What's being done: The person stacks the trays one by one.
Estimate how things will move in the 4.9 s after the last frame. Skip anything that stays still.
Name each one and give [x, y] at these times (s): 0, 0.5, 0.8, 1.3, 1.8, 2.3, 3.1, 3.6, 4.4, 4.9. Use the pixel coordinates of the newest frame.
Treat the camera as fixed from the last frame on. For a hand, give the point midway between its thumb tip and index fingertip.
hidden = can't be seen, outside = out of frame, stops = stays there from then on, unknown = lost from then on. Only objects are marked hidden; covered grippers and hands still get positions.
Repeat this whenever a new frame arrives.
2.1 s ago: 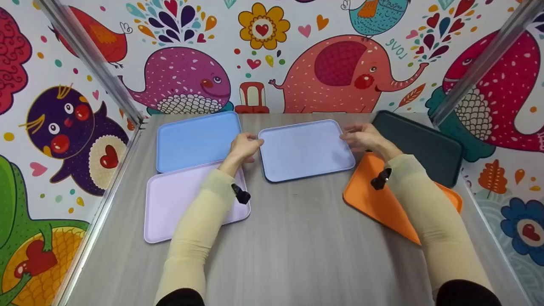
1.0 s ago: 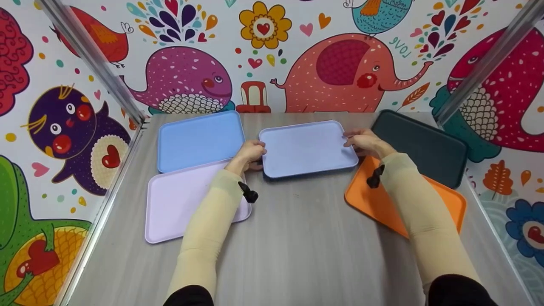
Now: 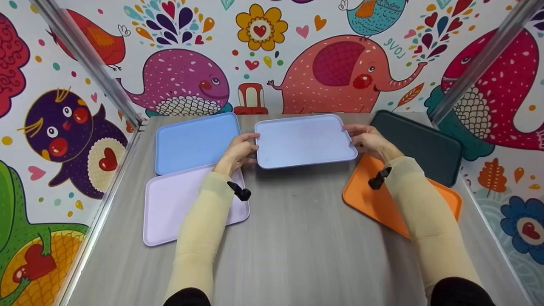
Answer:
pale periwinkle tray: [305, 141] [302, 137] [297, 135] [298, 136] [299, 135] [302, 133] [298, 135] [292, 138] [296, 139] [295, 145]
left hand: [260, 145] [258, 143] [255, 142] [257, 146] [257, 147] [261, 146] [254, 127] [259, 129] [262, 141] [264, 149]
right hand: [345, 138] [349, 135] [347, 139] [330, 150] [315, 155] [320, 151] [331, 143] [330, 137] [326, 136] [323, 144]

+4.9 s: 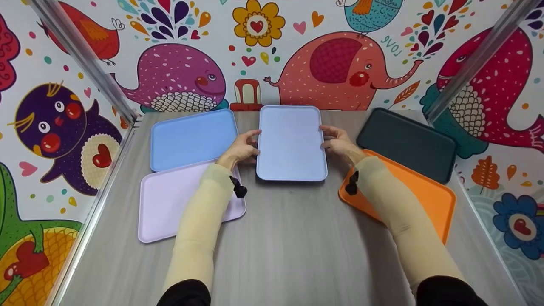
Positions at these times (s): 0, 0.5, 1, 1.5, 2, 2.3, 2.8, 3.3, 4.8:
left hand: [260, 146] [259, 150] [259, 149] [257, 148] [241, 152] [222, 155] [182, 165] [146, 183] [142, 198]
right hand: [320, 141] [318, 145] [318, 145] [308, 145] [288, 151] [271, 159] [252, 167] [240, 175] [235, 186]

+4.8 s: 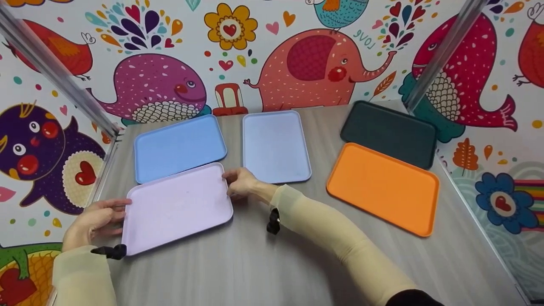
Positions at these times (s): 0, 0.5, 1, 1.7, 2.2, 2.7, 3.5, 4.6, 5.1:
lilac tray: [178, 207] [179, 199] [185, 185] [201, 169] [207, 155] [215, 148] [226, 144] stops
left hand: [129, 212] [128, 206] [136, 189] [148, 171] [155, 162] [168, 162] [184, 160] [179, 148] [190, 141]
right hand: [224, 191] [225, 182] [232, 168] [248, 152] [260, 140] [261, 147] [252, 156] [262, 151] [266, 149]

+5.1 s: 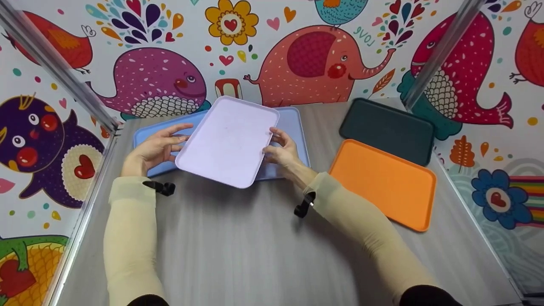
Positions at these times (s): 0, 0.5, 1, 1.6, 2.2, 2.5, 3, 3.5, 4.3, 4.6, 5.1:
lilac tray: [229, 141] [232, 145] [240, 146] [264, 140] [275, 140] stops
left hand: [190, 135] [199, 137] [207, 141] [228, 139] [242, 142] [242, 145] [241, 143] [242, 144] [248, 139] [260, 134] [287, 132]
right hand: [265, 144] [270, 142] [275, 140] [292, 132] [302, 134] [302, 137] [302, 138] [302, 141] [303, 142] [310, 140] [327, 145]

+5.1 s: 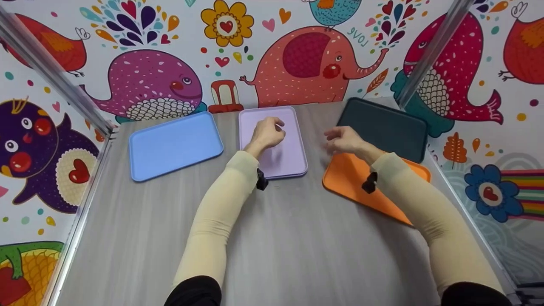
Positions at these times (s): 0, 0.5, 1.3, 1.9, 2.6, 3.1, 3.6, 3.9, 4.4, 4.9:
orange tray: [377, 181] [377, 181] [377, 181] [377, 179] [377, 178] [375, 173] [373, 162] [369, 155] [354, 145] [339, 129]
left hand: [284, 132] [303, 140] [332, 158] [336, 162] [334, 163] [330, 160] [326, 149] [323, 142] [309, 132] [295, 130]
right hand: [324, 144] [349, 145] [407, 163] unknown

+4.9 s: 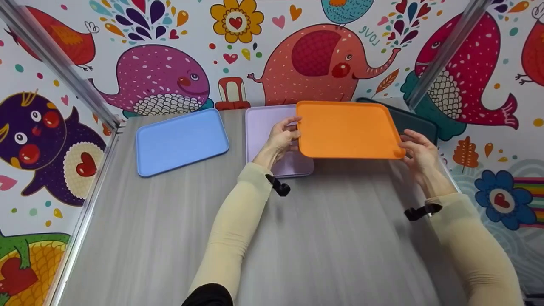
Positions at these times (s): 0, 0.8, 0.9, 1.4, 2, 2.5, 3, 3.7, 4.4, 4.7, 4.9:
orange tray: [348, 130] [341, 122] [340, 122] [341, 119] [333, 124] [318, 132] [311, 136] [297, 134] [281, 137] stops
left hand: [302, 130] [299, 132] [298, 132] [299, 132] [282, 115] [280, 115] [280, 125] [264, 133] [250, 140] stops
right hand: [399, 139] [357, 144] [354, 144] [356, 141] [359, 140] [354, 140] [347, 139] [327, 133] [309, 136] stops

